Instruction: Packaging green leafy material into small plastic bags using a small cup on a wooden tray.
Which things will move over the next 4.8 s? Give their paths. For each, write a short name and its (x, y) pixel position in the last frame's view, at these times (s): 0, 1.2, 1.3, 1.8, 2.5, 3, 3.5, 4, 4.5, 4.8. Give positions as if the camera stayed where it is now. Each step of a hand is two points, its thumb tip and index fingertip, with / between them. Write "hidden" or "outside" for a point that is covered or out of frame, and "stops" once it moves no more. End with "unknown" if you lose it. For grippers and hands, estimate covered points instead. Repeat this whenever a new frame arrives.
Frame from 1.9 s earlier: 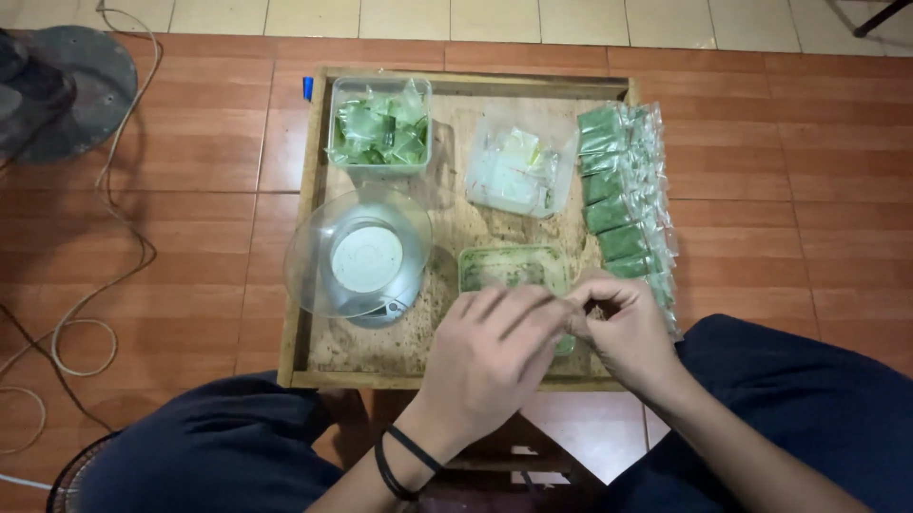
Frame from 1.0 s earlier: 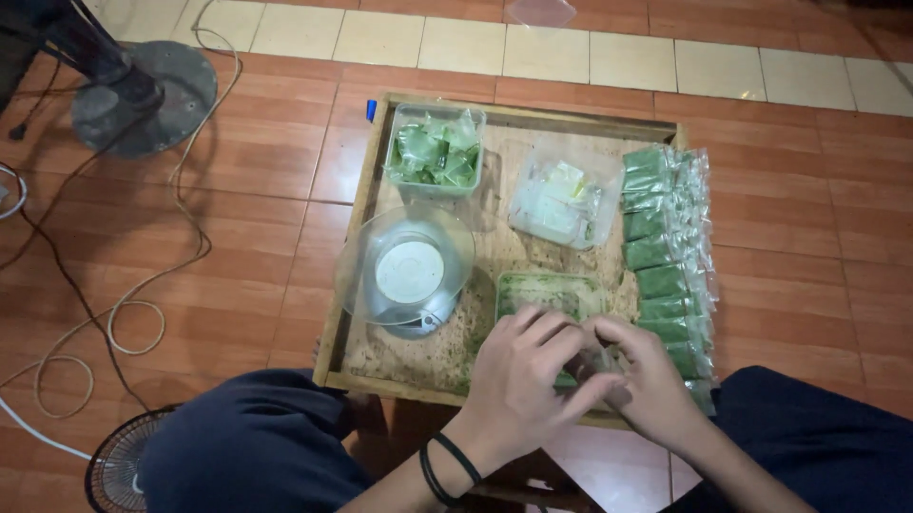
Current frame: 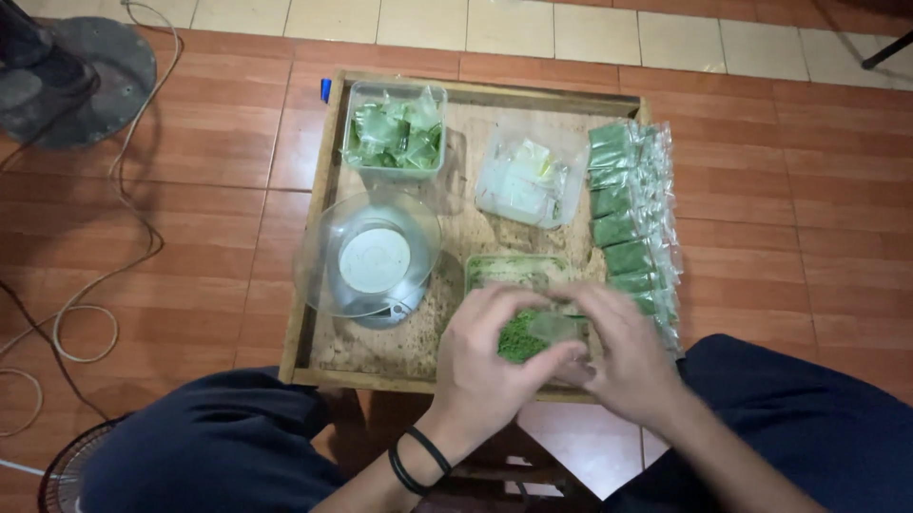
small clear plastic bag: (559, 329) (562, 312) (565, 309) (546, 307) (476, 279) stops
left hand: (574, 345)/(545, 307) (542, 344)/(526, 341) (536, 338)/(510, 309) (541, 321)/(540, 290) (507, 291)/(485, 249) (499, 293)/(475, 248) stops
right hand: (538, 370)/(545, 299) (600, 316)/(599, 317) (599, 314)/(600, 315) (579, 312)/(576, 297) (567, 292)/(575, 288) (577, 307)/(558, 287) (552, 301)/(548, 288) (549, 306)/(549, 292) (550, 304)/(554, 302) (544, 308)/(551, 305)

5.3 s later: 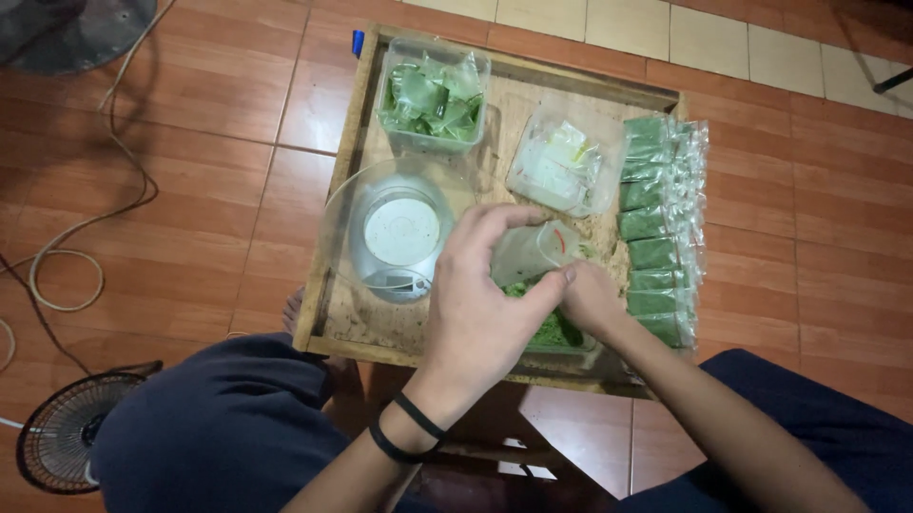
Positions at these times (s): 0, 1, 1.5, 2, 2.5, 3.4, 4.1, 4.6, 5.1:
small clear plastic bag: (536, 251) (542, 251) (542, 247) (542, 247) (544, 247) (528, 297) (552, 300) (525, 291) (515, 283)
small dark green spoon: hidden hidden hidden hidden hidden (589, 286) (592, 293) (580, 277) (570, 295)
left hand: (558, 275)/(539, 222) (567, 276)/(549, 222) (566, 270)/(548, 217) (565, 269)/(548, 213) (568, 271)/(551, 217) (532, 316)/(532, 280) (571, 317)/(555, 280) (544, 308)/(526, 273) (532, 301)/(517, 265)
right hand: (559, 287)/(569, 291) (552, 290)/(564, 282) (570, 301)/(579, 298) (558, 315)/(561, 304) (553, 320)/(552, 305) (603, 285)/(612, 291) (580, 296)/(568, 292) (591, 278)/(591, 274) (564, 321)/(560, 313)

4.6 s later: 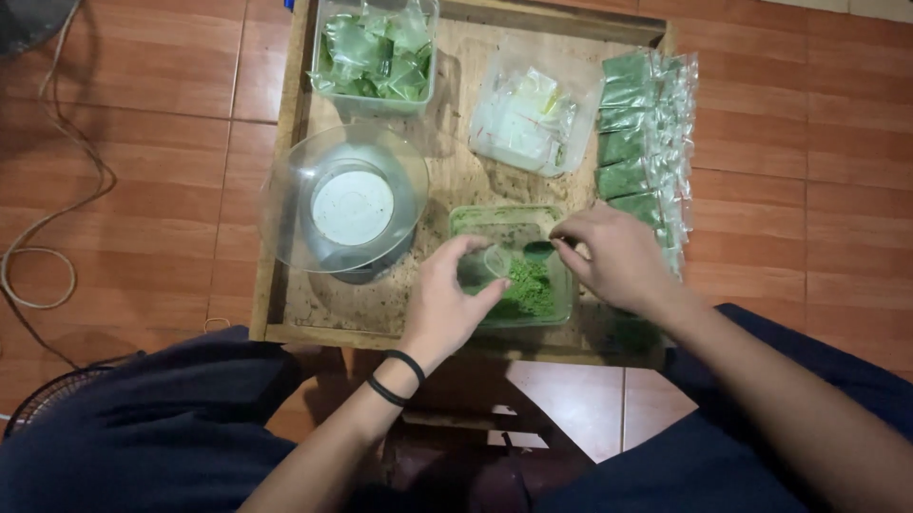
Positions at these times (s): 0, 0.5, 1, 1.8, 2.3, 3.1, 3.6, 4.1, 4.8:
small clear plastic bag: (486, 265) (474, 257) (472, 264) (480, 279) (481, 277) (476, 264) (506, 270) (512, 272) (489, 265)
small dark green spoon: (542, 248) (539, 266) (537, 282) (517, 296) (517, 293) (534, 271) (546, 254) (547, 249) (548, 242)
left hand: (506, 283)/(488, 245) (492, 277)/(476, 238) (494, 287)/(476, 247) (504, 301)/(485, 266) (504, 296)/(487, 265) (503, 279)/(484, 246) (521, 292)/(507, 251) (523, 292)/(511, 264) (514, 287)/(487, 251)
right hand: (562, 247)/(563, 242) (540, 293)/(535, 285) (554, 275)/(558, 270) (535, 291)/(532, 288) (530, 285)/(524, 280) (539, 273)/(540, 277) (570, 251)/(570, 250) (539, 265)/(546, 259) (572, 233)/(572, 233)

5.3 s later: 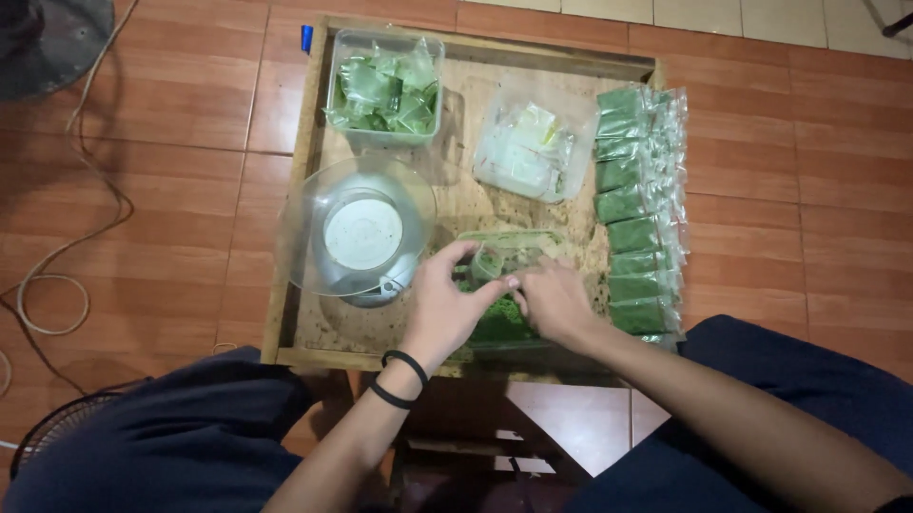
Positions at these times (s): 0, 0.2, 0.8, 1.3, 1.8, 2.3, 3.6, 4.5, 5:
small clear plastic bag: (485, 266) (483, 266) (501, 280) (517, 281) (506, 278) (516, 272) (536, 283) (543, 280) (547, 276)
small dark green spoon: (552, 255) (552, 256) (552, 258) (540, 264) (537, 281) hidden hidden hidden hidden
left hand: (508, 281)/(487, 253) (510, 282)/(489, 254) (507, 299)/(490, 264) (527, 304)/(501, 270) (532, 298)/(508, 259) (555, 288)/(513, 277) (536, 314)/(520, 297) (544, 304)/(526, 279) (541, 307)/(506, 238)
right hand: (513, 293)/(523, 297) (509, 280)/(523, 292) (580, 251)/(583, 256) (558, 264)/(551, 257) (561, 280)/(560, 277) (527, 329)/(533, 260) (535, 304)/(540, 288) (552, 297)/(552, 280) (550, 287)/(552, 268)

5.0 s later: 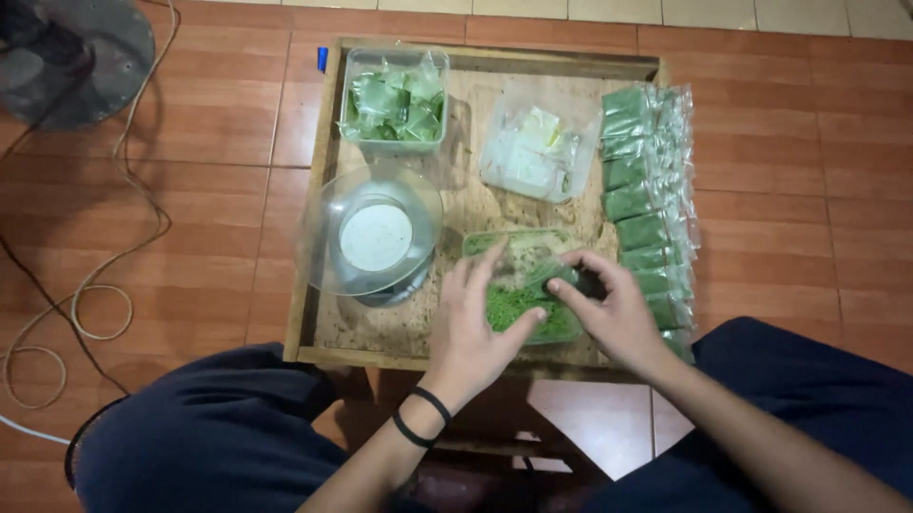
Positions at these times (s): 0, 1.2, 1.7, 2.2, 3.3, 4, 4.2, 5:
left hand: (540, 308)/(504, 242) (526, 304)/(543, 243) (530, 301)/(548, 249) (529, 291)/(543, 254) (529, 268)/(529, 267) (538, 276)/(529, 272) (540, 279)/(529, 273) (541, 286)/(527, 279)
right hand: (553, 288)/(555, 270) (558, 281)/(553, 259) (558, 273)/(546, 260) (552, 277)/(541, 262) (563, 271)/(555, 261) (554, 278)/(546, 263) (552, 277)/(543, 268) (556, 268)/(554, 262)

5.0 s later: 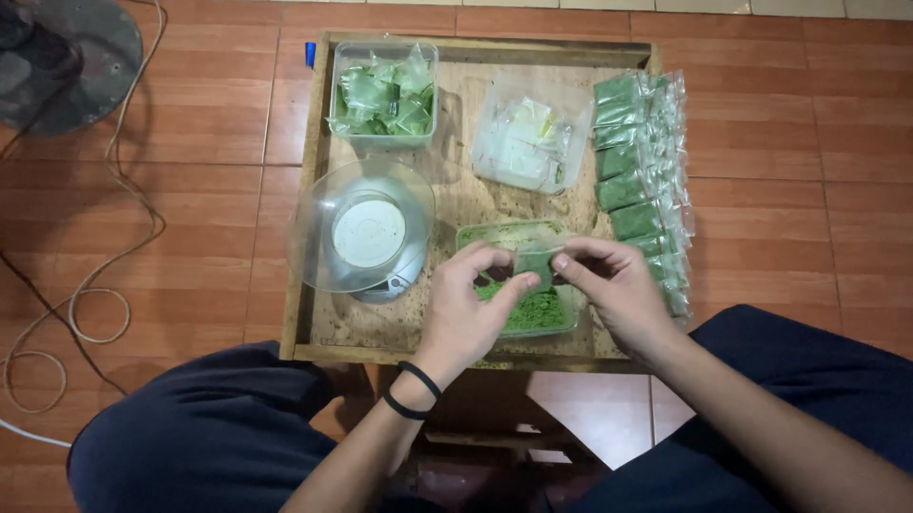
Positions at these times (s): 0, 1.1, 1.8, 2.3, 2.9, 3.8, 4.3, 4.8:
small clear plastic bag: (535, 266) (539, 260) (534, 259) (533, 260) (554, 260) (548, 267) (544, 261) (537, 261)
left hand: (534, 279)/(520, 273) (538, 279)/(521, 276) (527, 276)/(520, 278) (527, 278)/(526, 273) (523, 296)/(553, 228) (535, 305)/(542, 231) (527, 309)/(532, 243) (515, 304)/(512, 252)
right hand: (550, 261)/(548, 255) (538, 283)/(546, 278) (543, 286)/(542, 258) (537, 288)/(535, 260) (552, 272)/(549, 249) (551, 279)/(548, 256) (541, 270)/(537, 250) (545, 270)/(540, 253)

